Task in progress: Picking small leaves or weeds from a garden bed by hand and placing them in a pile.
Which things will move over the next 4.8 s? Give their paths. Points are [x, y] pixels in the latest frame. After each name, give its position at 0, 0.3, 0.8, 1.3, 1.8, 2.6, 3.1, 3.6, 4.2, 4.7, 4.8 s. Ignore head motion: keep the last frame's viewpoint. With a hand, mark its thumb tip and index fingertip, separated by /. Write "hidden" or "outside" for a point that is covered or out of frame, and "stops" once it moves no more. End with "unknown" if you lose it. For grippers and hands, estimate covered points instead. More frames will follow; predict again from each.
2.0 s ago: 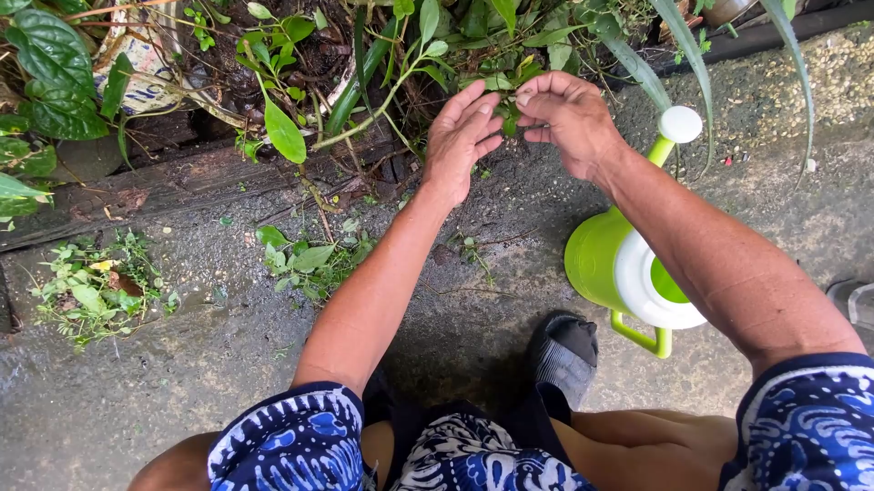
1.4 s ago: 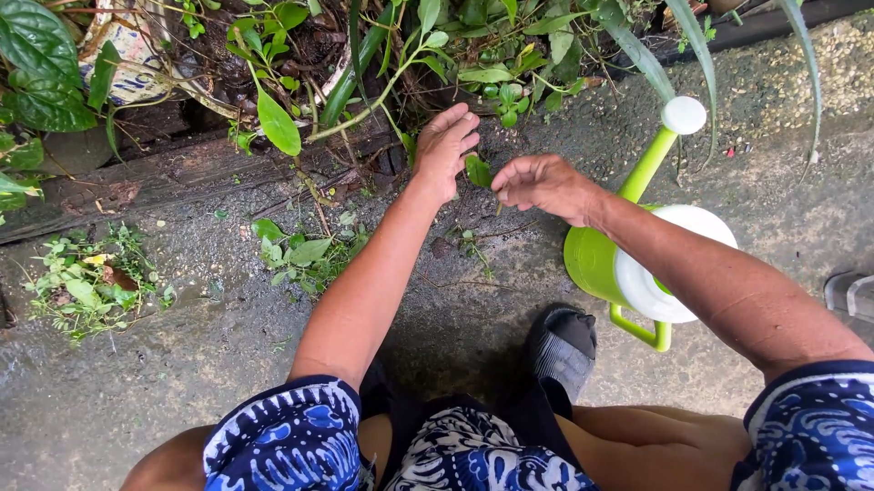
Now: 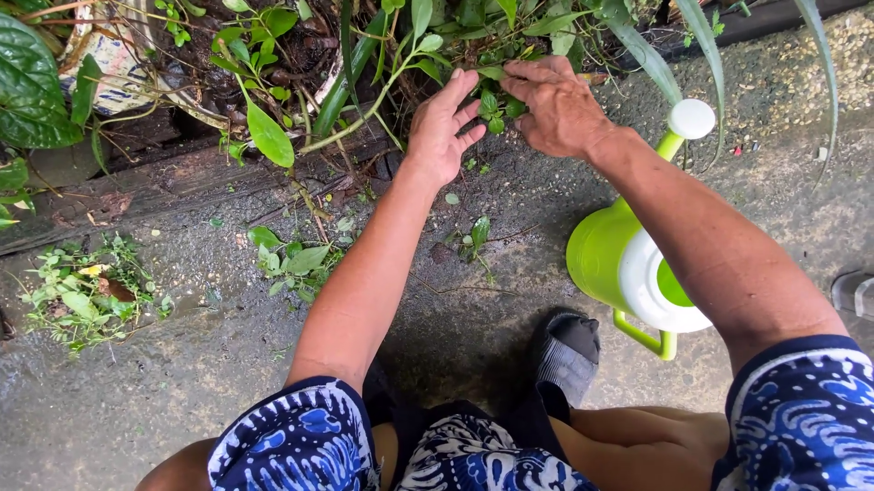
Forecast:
pointed light green leaf: [492, 72] [491, 78] [495, 89] [497, 196] [484, 229] stops
left hand: [460, 75]/[475, 73] [462, 67]/[473, 70] [466, 86]/[481, 78] [489, 193]/[489, 189] [488, 159]/[487, 153] [474, 90]/[482, 72] [468, 85]/[456, 37] [484, 79]/[473, 35] [496, 94]/[491, 58] [451, 78]/[444, 50] [451, 76]/[441, 48]
right hand: [519, 123]/[499, 80] [512, 136]/[486, 93] [526, 152]/[509, 101] [524, 237]/[514, 216] [549, 131]/[532, 124] [531, 71]/[503, 42] [513, 94]/[503, 55] [521, 85]/[503, 57] [520, 91]/[514, 84] [552, 95]/[543, 89] [559, 94]/[544, 83]

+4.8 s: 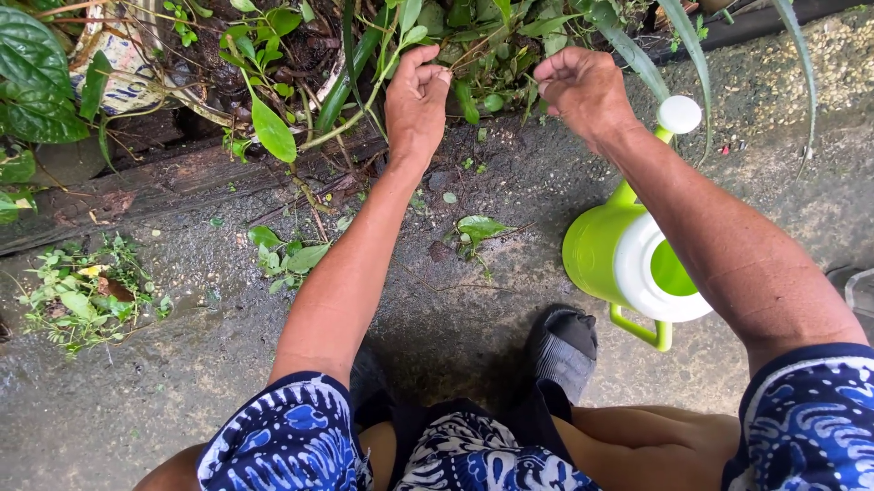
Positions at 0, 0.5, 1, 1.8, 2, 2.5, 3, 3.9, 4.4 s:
thin green stem: [475, 53] [492, 61] [505, 86] [488, 124] [484, 144] [473, 229] [471, 233] hidden hidden
left hand: [445, 77]/[436, 49] [462, 94]/[452, 59] [476, 116]/[471, 81] [471, 152]/[478, 129] [466, 171]/[474, 147] [450, 242]/[463, 222] [470, 196]/[478, 180] [447, 48]/[444, 37] [453, 39]/[459, 34]
right hand: [550, 94]/[535, 83] [528, 51]/[543, 5] [529, 57]/[535, 48] [518, 119]/[511, 108] [512, 147]/[506, 140] [487, 233]/[484, 230] [495, 264]/[474, 250] [532, 70]/[509, 30] [512, 64]/[499, 33]

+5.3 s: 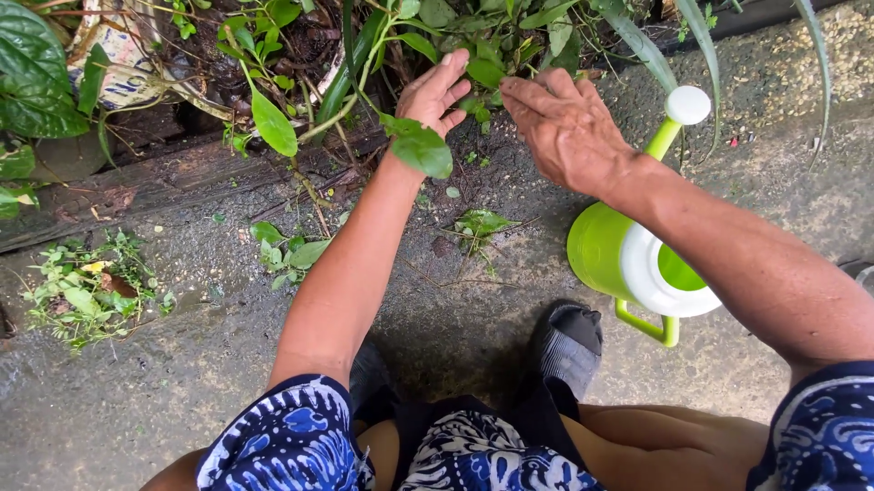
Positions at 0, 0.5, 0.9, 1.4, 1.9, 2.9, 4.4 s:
glossy oval green leaf: [485, 71] [481, 131] [480, 187] [479, 213] stops
left hand: [450, 59]/[463, 52] [468, 130]/[471, 114] [465, 193]/[465, 181] [492, 187]/[498, 189] [484, 89]/[490, 64] [487, 152]/[496, 123] [511, 173]/[526, 151]
right hand: [530, 123]/[502, 94] [534, 191]/[504, 166] [522, 251]/[511, 229] [528, 129]/[519, 117] [503, 99]/[497, 65] [528, 164]/[511, 134] [548, 121]/[544, 90]

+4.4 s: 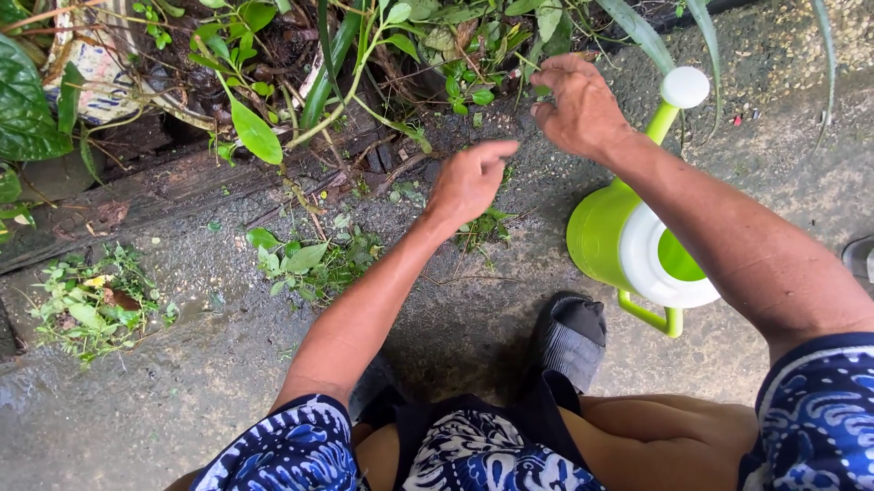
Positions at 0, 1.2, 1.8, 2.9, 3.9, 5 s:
pale veined green leaf: hidden hidden hidden [488, 142] [504, 198] [504, 198]
left hand: [501, 166]/[516, 142] [459, 58]/[446, 32] [445, 34]/[442, 22] [468, 147]/[474, 137] [484, 158]/[478, 142] [459, 16]/[460, 1]
right hand: [537, 109]/[532, 77] [510, 87]/[508, 37] [474, 76]/[471, 31] [504, 207]/[512, 169] [499, 149]/[500, 116] [492, 35]/outside

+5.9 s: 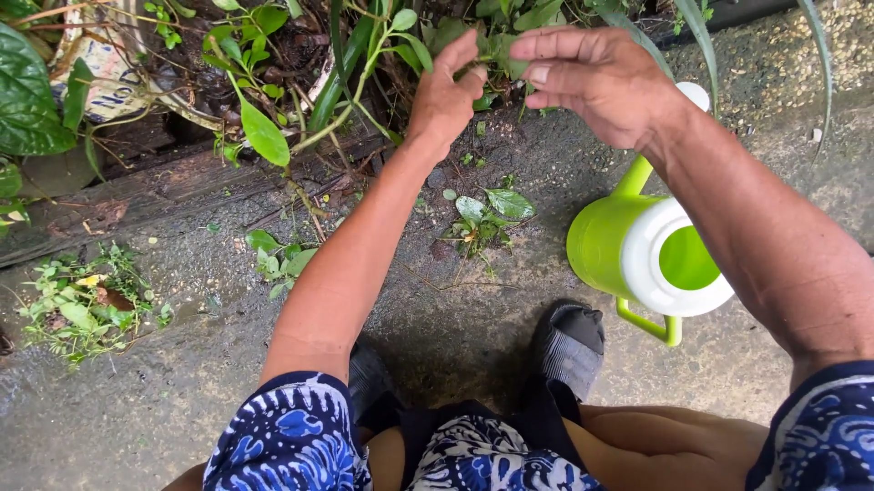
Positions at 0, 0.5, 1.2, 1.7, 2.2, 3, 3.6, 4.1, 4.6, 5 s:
dull green leaf: [505, 55] [507, 133] [511, 229] stops
oval green leaf with stalk: hidden [470, 83] [459, 178] [452, 233] stops
broad wet green leaf: hidden hidden hidden hidden hidden [477, 88] [501, 208] stops
left hand: [484, 76]/[474, 33] [482, 121]/[481, 93] [483, 238]/[490, 218] [454, 64]/[451, 46] [444, 38]/[450, 46] [458, 98]/[472, 84] [485, 201]/[484, 199] [514, 127]/[516, 110] [521, 38]/[520, 26] [517, 33]/[530, 37]
right hand: [530, 80]/[515, 53] [538, 134]/[521, 119] [528, 210]/[521, 203] [515, 92]/[502, 58] [481, 93]/[461, 64] [513, 158]/[495, 140] [519, 236]/[508, 226] [551, 112]/[536, 64] [543, 64]/[549, 19] [535, 55]/[535, 26]

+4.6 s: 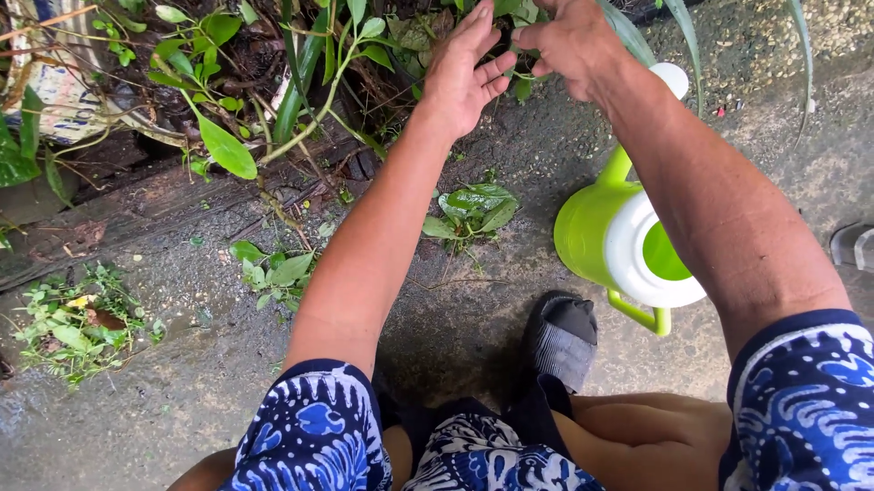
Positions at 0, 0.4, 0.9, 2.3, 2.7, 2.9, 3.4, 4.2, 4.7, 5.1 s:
small oval green leaf: hidden [498, 6] [469, 69] [471, 213] stops
small dark green leaf: hidden hidden hidden hidden hidden hidden hidden [457, 39] [443, 45] [464, 158]
left hand: [486, 16]/[488, 2] [482, 10]/[499, 14] [447, 94]/[469, 85] [451, 40]/[442, 13] [454, 17]/[456, 2] [451, 20]/[454, 8] [457, 29]/outside [456, 63]/[438, 10] [445, 65]/[427, 16] [462, 156]/[452, 113]
right hand: [513, 42]/outside [502, 33]/[500, 1] [493, 116]/[482, 64] [479, 38]/outside [474, 22]/[479, 3] [475, 24]/[489, 12] outside [490, 86]/[467, 63] [478, 102]/[459, 58] [501, 182]/[479, 160]

